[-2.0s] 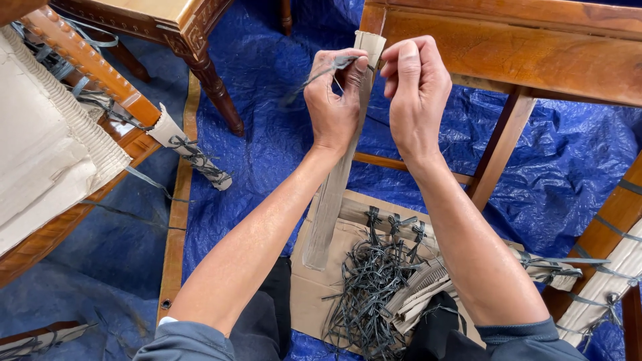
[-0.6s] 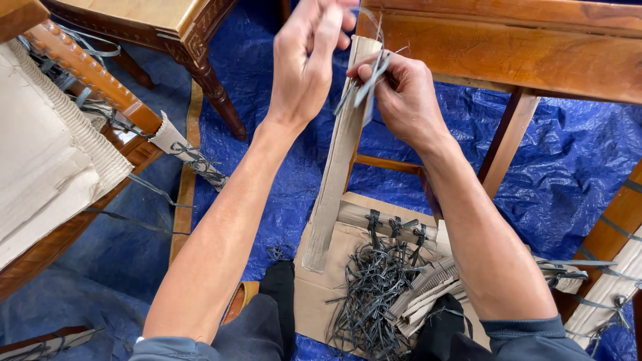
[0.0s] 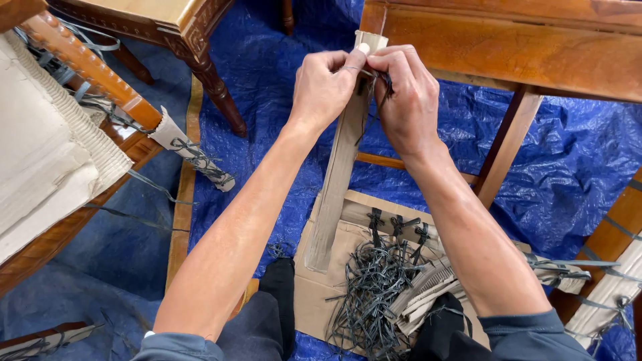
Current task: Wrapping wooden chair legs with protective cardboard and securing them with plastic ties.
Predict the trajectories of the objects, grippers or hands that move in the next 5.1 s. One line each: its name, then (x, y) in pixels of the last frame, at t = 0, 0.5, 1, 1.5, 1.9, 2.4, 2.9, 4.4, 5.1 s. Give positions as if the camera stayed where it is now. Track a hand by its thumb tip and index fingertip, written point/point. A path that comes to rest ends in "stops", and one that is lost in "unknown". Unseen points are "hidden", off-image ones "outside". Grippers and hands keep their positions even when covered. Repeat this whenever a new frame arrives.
gray plastic tie: (367, 74) (366, 64) (379, 69) (382, 52) (370, 67) (375, 68) (362, 56) (360, 75) (355, 71)
left hand: (362, 55)/(360, 67) (347, 47)/(353, 52) (354, 52)/(355, 39) (376, 62)/(371, 55) (360, 75)/(360, 53) (345, 63)/(339, 63) (361, 77)/(348, 77) (335, 61)/(336, 60) (359, 72)/(355, 62)
right hand: (373, 72)/(375, 62) (382, 76)/(388, 77) (400, 71)/(398, 80) (395, 65)/(395, 50) (368, 68)/(370, 67) (379, 73)/(381, 74) (366, 47)/(370, 54) (367, 60)/(362, 67) (361, 71)/(363, 60)

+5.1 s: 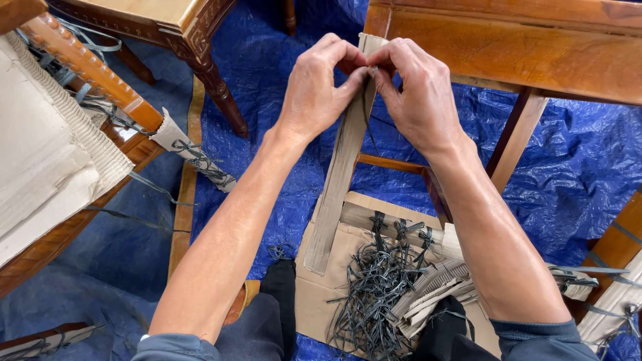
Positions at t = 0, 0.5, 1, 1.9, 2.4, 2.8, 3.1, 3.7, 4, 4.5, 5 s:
long corrugated cardboard strip: (345, 154) (345, 154) (345, 154) (345, 154) (345, 154) (345, 154) (345, 154) (345, 154) (345, 154) (360, 157) (355, 154)
gray plastic tie: (367, 76) (368, 68) (347, 65) (396, 140) stops
gray plastic tie: hidden hidden hidden hidden hidden (355, 239) (357, 254) (399, 236) (434, 221) stops
left hand: (367, 72)/(363, 62) (363, 59)/(373, 45) (349, 52)/(346, 53) (314, 224)/(309, 178) (340, 231)/(342, 191) (327, 198)/(323, 170) (368, 203)/(369, 199) (396, 246)/(381, 234) (340, 205)/(321, 178) (336, 256)/(326, 235) (343, 247)/(333, 223)
right hand: (370, 72)/(372, 61) (381, 60)/(386, 60) (374, 73)/(379, 72) (370, 279)/(366, 272) (355, 242)/(359, 240) (368, 249)/(361, 232) (391, 257)/(378, 247) (413, 246)/(398, 235) (439, 211)/(430, 202) (444, 211)/(433, 205) (444, 211)/(433, 207)

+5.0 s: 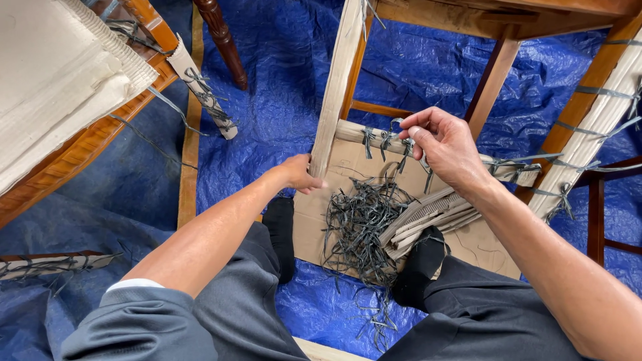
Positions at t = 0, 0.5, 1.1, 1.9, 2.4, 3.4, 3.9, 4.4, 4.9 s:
long corrugated cardboard strip: (338, 78) (337, 69) (337, 82) (345, 69) (345, 65) (346, 73) (339, 71) (333, 74) (336, 81)
gray plastic tie: (367, 9) (367, 9) (367, 9) (367, 9) (367, 9) (367, 9) outside outside (378, 31)
gray plastic tie: (402, 137) (395, 153) (392, 154) (375, 53) (381, 42) (376, 53) (376, 80) (377, 106) (377, 131)
left hand: (326, 186)/(318, 168) (338, 174)/(321, 153) (326, 168)/(328, 146) (349, 94)/(340, 75) (340, 83)/(344, 86) (347, 66)/(341, 67) (343, 59)/(339, 63) stops
right hand: (412, 131)/(403, 129) (400, 144)/(393, 143) (386, 161)/(380, 155) (374, 12)/(393, 14) (376, 13)/(382, 22) (378, 11)/(380, 18) outside (366, 1)/outside (335, 148)/(350, 152)

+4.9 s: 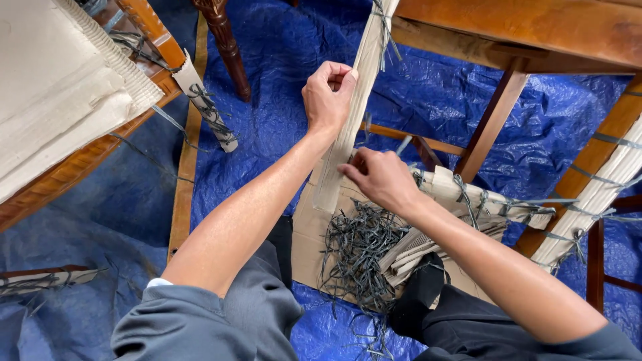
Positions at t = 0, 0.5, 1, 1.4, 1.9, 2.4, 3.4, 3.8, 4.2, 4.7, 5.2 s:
long corrugated cardboard strip: (355, 98) (368, 114) (374, 132) (381, 145) (382, 146) (380, 140) (386, 141) (380, 139) stops
gray plastic tie: (386, 145) (382, 147) (375, 216) (356, 219) (352, 213) (370, 213) (358, 201) (342, 183) (346, 183) (343, 176) (346, 164)
left hand: (353, 70)/(350, 73) (339, 157)/(342, 141) (341, 166)/(347, 148) (344, 161)/(349, 148) (344, 166)/(340, 171) (351, 199)/(346, 182) (347, 199)/(345, 170) (337, 177)/(332, 175) (345, 179)/(334, 183) (347, 183)/(340, 184) (349, 183)/(353, 177)
right hand: (343, 160)/(357, 164) (347, 167)/(357, 163) (372, 217)/(373, 214) (347, 214)/(349, 213) (349, 209)/(354, 212) (375, 211)/(372, 209) (358, 191)/(355, 189) (353, 193)/(353, 196) (345, 186)/(354, 192) (357, 195)/(346, 198) (359, 173)/(361, 177)

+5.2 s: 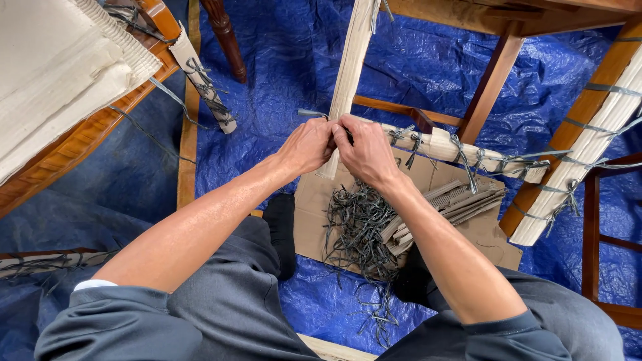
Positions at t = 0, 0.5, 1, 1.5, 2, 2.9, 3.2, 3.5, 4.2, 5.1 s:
gray plastic tie: (326, 119) (333, 127) (343, 127) (337, 138) (339, 141) (330, 132) (331, 134) (336, 134) (327, 133) (335, 134)
left hand: (332, 141)/(335, 135) (341, 135)/(339, 134) (346, 144)/(342, 144) (328, 109)/(332, 108) (334, 130)/(329, 139) (308, 98)/(311, 108) (307, 104)/(309, 114) (322, 127)/(319, 129) (323, 126)/(326, 122) (334, 124)/(334, 130)
right hand: (337, 125)/(341, 130) (345, 141)/(345, 131) (345, 137)/(344, 131) (335, 138)/(330, 134) (337, 143)/(338, 136) (350, 150)/(353, 151) (347, 149)/(347, 146) (339, 126)/(342, 129) (331, 133)/(333, 132) (340, 133)/(341, 130)

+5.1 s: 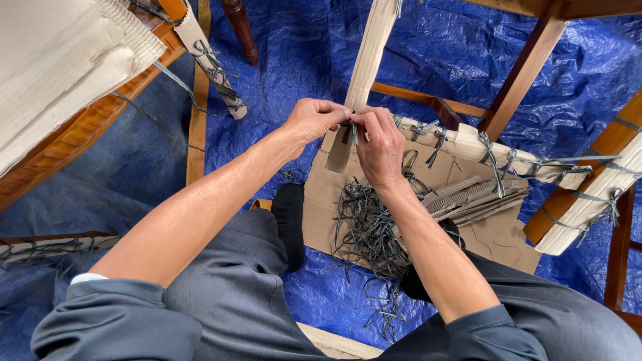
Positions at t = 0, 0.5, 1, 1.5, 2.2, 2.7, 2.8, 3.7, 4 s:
gray plastic tie: hidden hidden hidden hidden (382, 182) (341, 170) (339, 173) (327, 167) (329, 165)
left hand: (349, 112)/(349, 119) (333, 104)/(331, 114) (298, 126)/(295, 118) (296, 143)/(296, 133) (296, 143)/(297, 135) (327, 154)/(314, 165) (339, 160)/(321, 173) (335, 149)/(332, 160) (333, 159)/(332, 161)
right hand: (356, 123)/(357, 119) (355, 144)/(358, 140) (409, 201)/(410, 200) (385, 208)/(386, 205) (383, 184)/(383, 180) (343, 185)/(344, 180) (339, 187)/(340, 182) (348, 190)/(348, 186) (355, 193)/(354, 189)

